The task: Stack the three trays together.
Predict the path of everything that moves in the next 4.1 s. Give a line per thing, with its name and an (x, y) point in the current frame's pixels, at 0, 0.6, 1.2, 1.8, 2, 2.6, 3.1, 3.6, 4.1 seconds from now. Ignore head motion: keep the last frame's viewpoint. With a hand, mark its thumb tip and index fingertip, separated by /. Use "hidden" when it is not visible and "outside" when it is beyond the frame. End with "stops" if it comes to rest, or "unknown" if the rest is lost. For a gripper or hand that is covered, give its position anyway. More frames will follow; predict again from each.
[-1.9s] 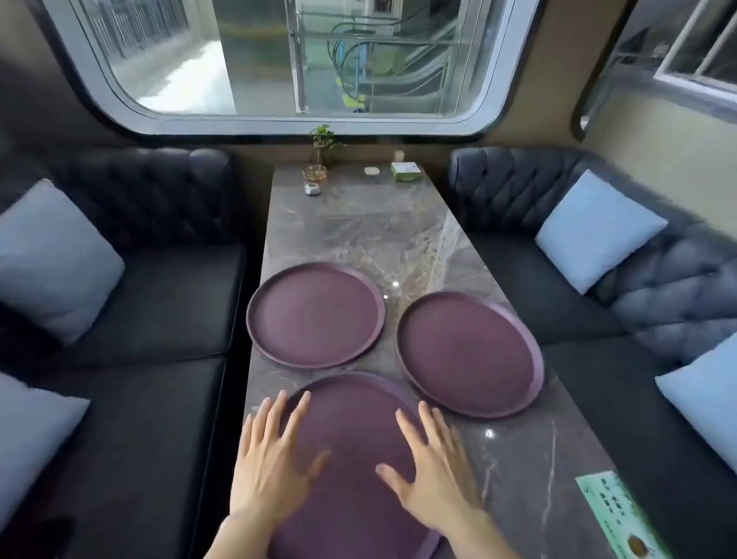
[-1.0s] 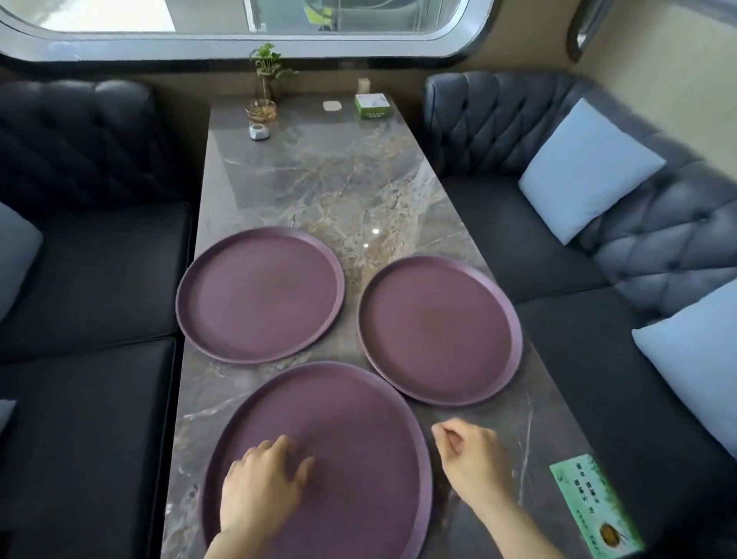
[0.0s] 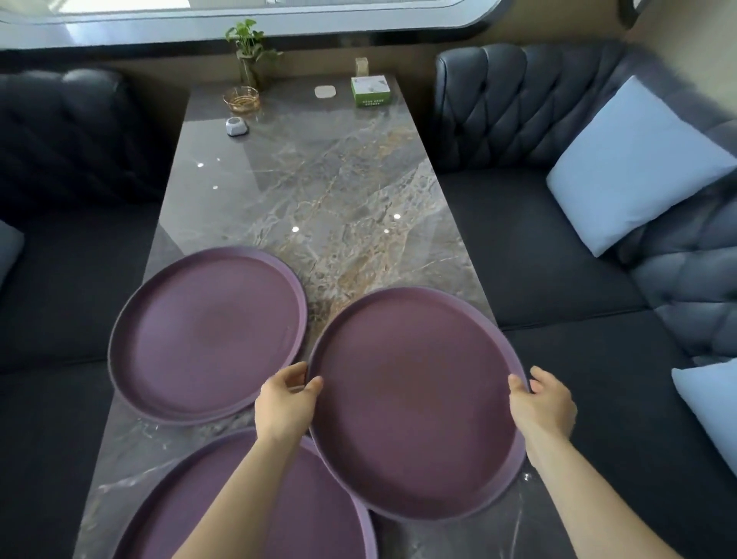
round purple tray: (417, 402) (257, 558) outside outside outside outside (250, 514) stops
round purple tray: (208, 334) (208, 334) (208, 334) (208, 334) (208, 334) (208, 334) (208, 336) (218, 352) (250, 509)
left hand: (319, 380)/(304, 366) (114, 550)/(119, 531) outside/(103, 553) outside/(109, 556) outside/(107, 558) (115, 533)/(101, 531) (122, 371)/(97, 380) (100, 396)/(93, 372) outside/(78, 537)
right hand: (515, 377)/(534, 370) outside/(383, 544) outside outside outside (357, 540)/outside (296, 334)/(305, 328) (300, 318)/(320, 312) (358, 529)/(363, 531)

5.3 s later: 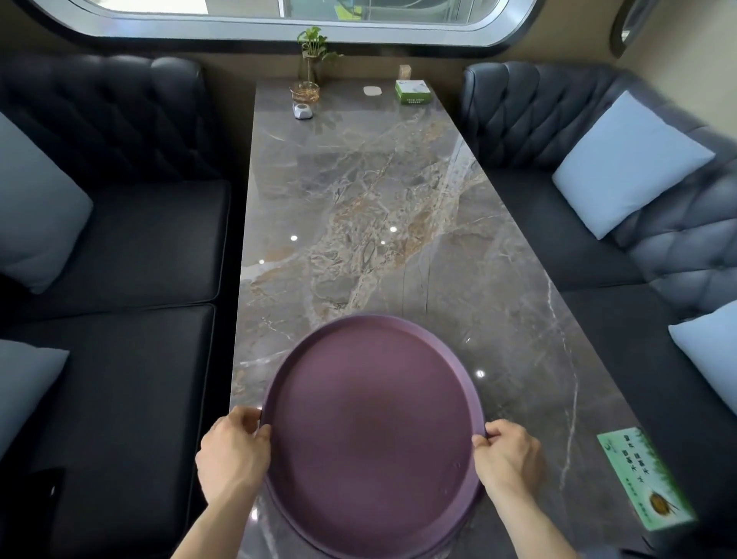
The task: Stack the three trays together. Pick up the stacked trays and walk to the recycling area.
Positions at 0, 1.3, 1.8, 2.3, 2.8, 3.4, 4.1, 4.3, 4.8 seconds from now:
round purple tray: (373, 433) (374, 442) (375, 440) (375, 441) (336, 396) (286, 203) (463, 153) (635, 172) outside
left hand: (264, 426)/(264, 416) (261, 432)/(268, 407) (263, 433)/(270, 409) (272, 411)/(264, 418) (176, 366)/(195, 387) outside outside (423, 7)/outside outside
right hand: (480, 438)/(482, 431) (482, 447)/(484, 443) (475, 451)/(485, 442) (471, 426)/(482, 426) (446, 337)/(452, 357) (495, 114)/(468, 116) outside outside unknown

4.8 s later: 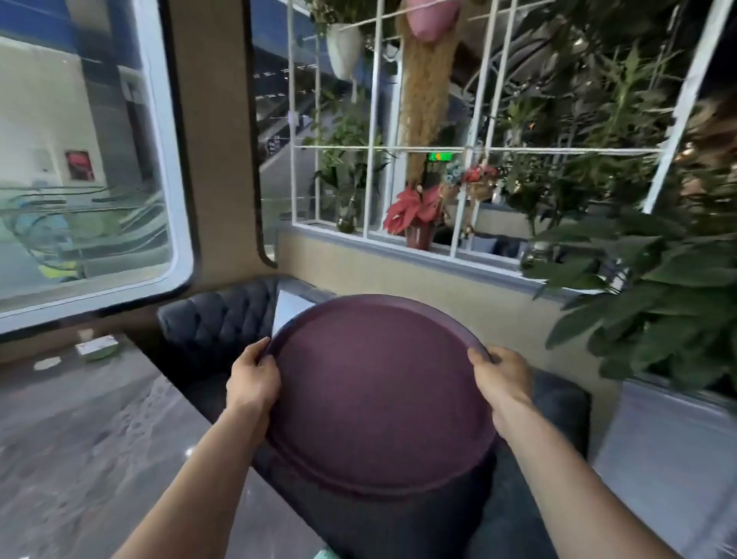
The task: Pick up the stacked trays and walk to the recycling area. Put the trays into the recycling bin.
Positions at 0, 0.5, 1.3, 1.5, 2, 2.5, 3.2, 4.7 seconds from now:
round purple tray: (380, 394) (679, 503) hidden hidden hidden hidden hidden hidden
left hand: (266, 358)/(270, 337) (538, 388)/(544, 374) unknown
right hand: (474, 349)/(468, 363) outside unknown

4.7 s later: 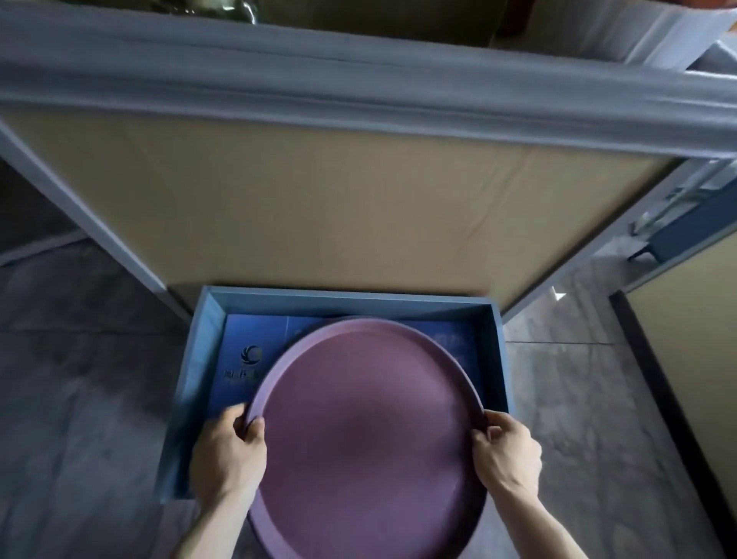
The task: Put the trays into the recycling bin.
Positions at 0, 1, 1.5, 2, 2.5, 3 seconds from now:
round purple tray: (367, 446) (360, 433) stops
left hand: (256, 420)/(251, 420) (258, 403)/(253, 409) (261, 403)/(251, 403) (259, 407)/(251, 398) (262, 406)/(249, 399) (261, 407)/(249, 404)
right hand: (478, 437)/(477, 415) (469, 414)/(458, 400) (474, 411)/(463, 407) (467, 412)/(460, 407) (457, 407)/(464, 387) (470, 431)/(464, 391)

